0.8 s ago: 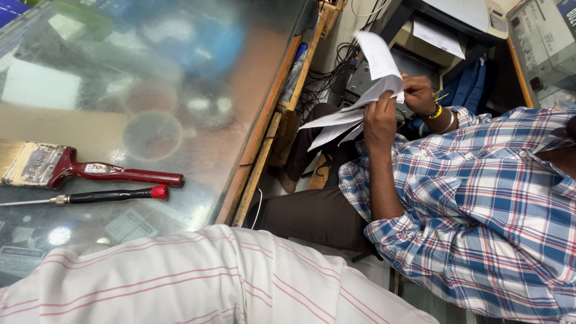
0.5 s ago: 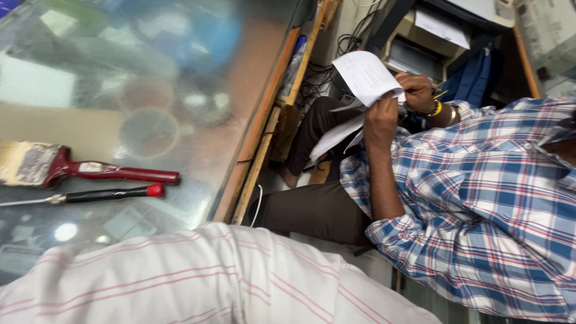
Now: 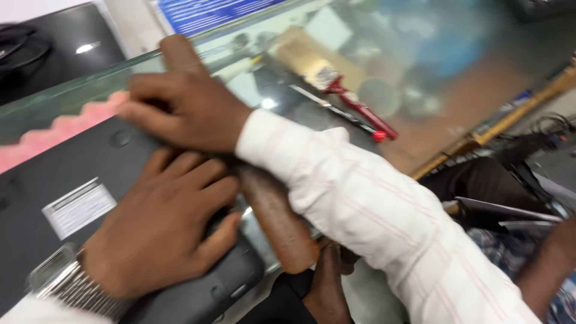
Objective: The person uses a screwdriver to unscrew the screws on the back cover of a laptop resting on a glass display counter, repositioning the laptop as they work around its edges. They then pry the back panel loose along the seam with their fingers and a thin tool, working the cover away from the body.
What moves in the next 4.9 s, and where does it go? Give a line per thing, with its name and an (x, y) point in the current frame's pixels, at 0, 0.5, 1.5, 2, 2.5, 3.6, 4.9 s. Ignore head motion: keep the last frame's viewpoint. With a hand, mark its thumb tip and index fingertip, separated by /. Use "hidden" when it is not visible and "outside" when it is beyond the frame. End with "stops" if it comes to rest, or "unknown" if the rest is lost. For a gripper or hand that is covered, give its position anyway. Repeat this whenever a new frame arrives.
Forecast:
black laptop: (68, 261) (68, 261) (32, 277) (37, 267) (58, 265) (62, 265) (77, 261)
left hand: (234, 225)/(229, 202) (182, 182)/(187, 167) (246, 237)/(190, 159) (90, 270)/outside outside outside outside
right hand: (142, 118)/(152, 109) (147, 105)/(158, 105) (163, 98)/(170, 96) (221, 193)/(236, 183) (221, 208)/(238, 205) (230, 204)/(234, 208) (216, 201)/(202, 187)

